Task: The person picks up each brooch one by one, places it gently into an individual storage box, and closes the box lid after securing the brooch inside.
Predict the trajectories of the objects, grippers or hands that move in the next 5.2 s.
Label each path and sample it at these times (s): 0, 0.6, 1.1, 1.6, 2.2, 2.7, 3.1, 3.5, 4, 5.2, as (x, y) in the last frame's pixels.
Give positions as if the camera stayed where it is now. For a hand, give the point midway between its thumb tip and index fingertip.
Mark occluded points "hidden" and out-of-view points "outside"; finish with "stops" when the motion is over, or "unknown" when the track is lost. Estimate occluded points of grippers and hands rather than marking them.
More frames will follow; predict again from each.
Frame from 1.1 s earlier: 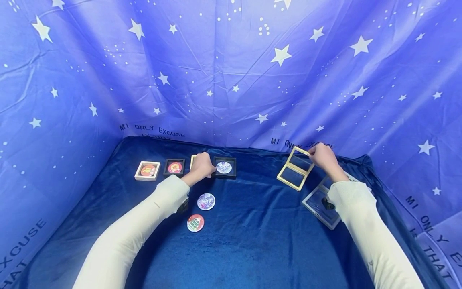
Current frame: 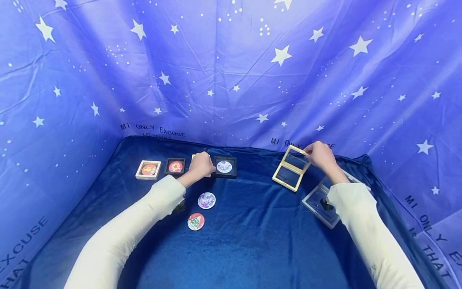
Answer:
light wooden hinged display box: (292, 169) (279, 169) (266, 174) (256, 182) (249, 188) (244, 190) (243, 191) stops
left hand: (218, 171) (221, 174) (221, 179) (217, 192) (214, 199) stops
right hand: (312, 154) (300, 154) (288, 157) (276, 164) (267, 169) (263, 173) (259, 173) (256, 173) stops

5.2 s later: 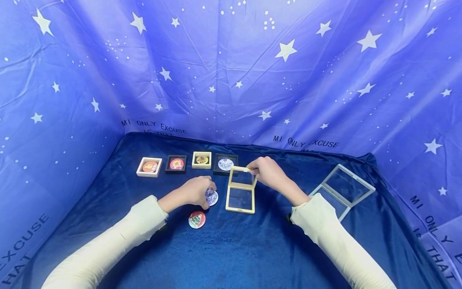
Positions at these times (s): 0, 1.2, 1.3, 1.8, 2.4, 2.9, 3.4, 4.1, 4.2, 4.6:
round purple and white brooch: (210, 197) (223, 191) (224, 190) (233, 191) (240, 194) (242, 196) stops
left hand: (217, 201) (232, 194) (234, 193) (242, 194) (248, 196) (250, 199) (248, 199) stops

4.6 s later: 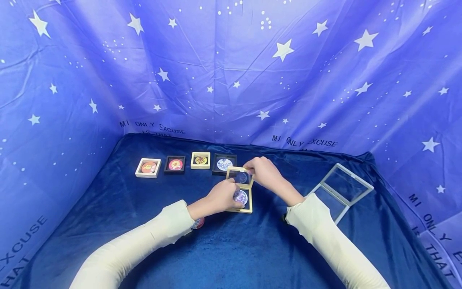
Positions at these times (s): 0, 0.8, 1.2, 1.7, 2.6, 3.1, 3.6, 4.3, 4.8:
left hand: (247, 202) (252, 189) (243, 173) (235, 166) (232, 172) stops

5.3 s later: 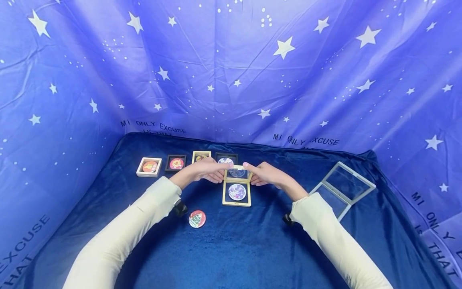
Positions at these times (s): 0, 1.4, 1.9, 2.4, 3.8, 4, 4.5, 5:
left hand: (234, 172) (233, 179) (234, 182) (233, 188) (228, 195) stops
right hand: (251, 171) (251, 178) (250, 181) (251, 183) (249, 193) stops

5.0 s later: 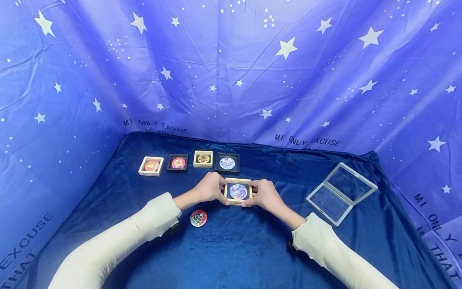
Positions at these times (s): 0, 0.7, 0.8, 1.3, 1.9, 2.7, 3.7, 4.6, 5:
light wooden hinged display box: (238, 192) (238, 192) (238, 192) (238, 191) (238, 192) (238, 192) (238, 192) (222, 187) (203, 181)
round purple and white brooch: (238, 191) (238, 192) (238, 192) (238, 191) (238, 192) (238, 192) (238, 192) (223, 187) (204, 181)
right hand: (249, 195) (249, 197) (249, 197) (249, 197) (250, 196) (249, 197) (250, 196) (275, 172) (301, 161)

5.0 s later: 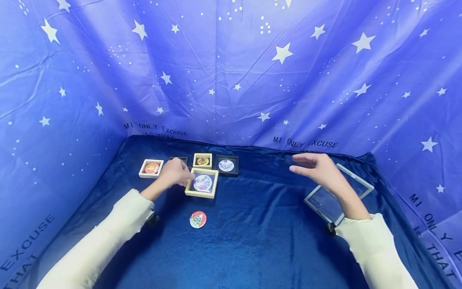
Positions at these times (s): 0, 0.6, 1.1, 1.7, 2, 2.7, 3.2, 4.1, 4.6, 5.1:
light wooden hinged display box: (202, 183) (172, 186) (154, 190) (145, 191) stops
round purple and white brooch: (203, 183) (173, 187) (155, 190) (146, 191) stops
large gray hinged display box: (337, 194) (337, 194) (337, 194) (337, 194) (337, 194) (336, 194) (336, 194) (319, 179) (292, 168) (265, 171)
left hand: (197, 179) (166, 181) (148, 186) (138, 188) stops
right hand: (298, 162) (346, 157) (364, 163) (367, 168) (367, 173) (366, 178) (365, 179) (346, 161) (315, 149) (286, 150)

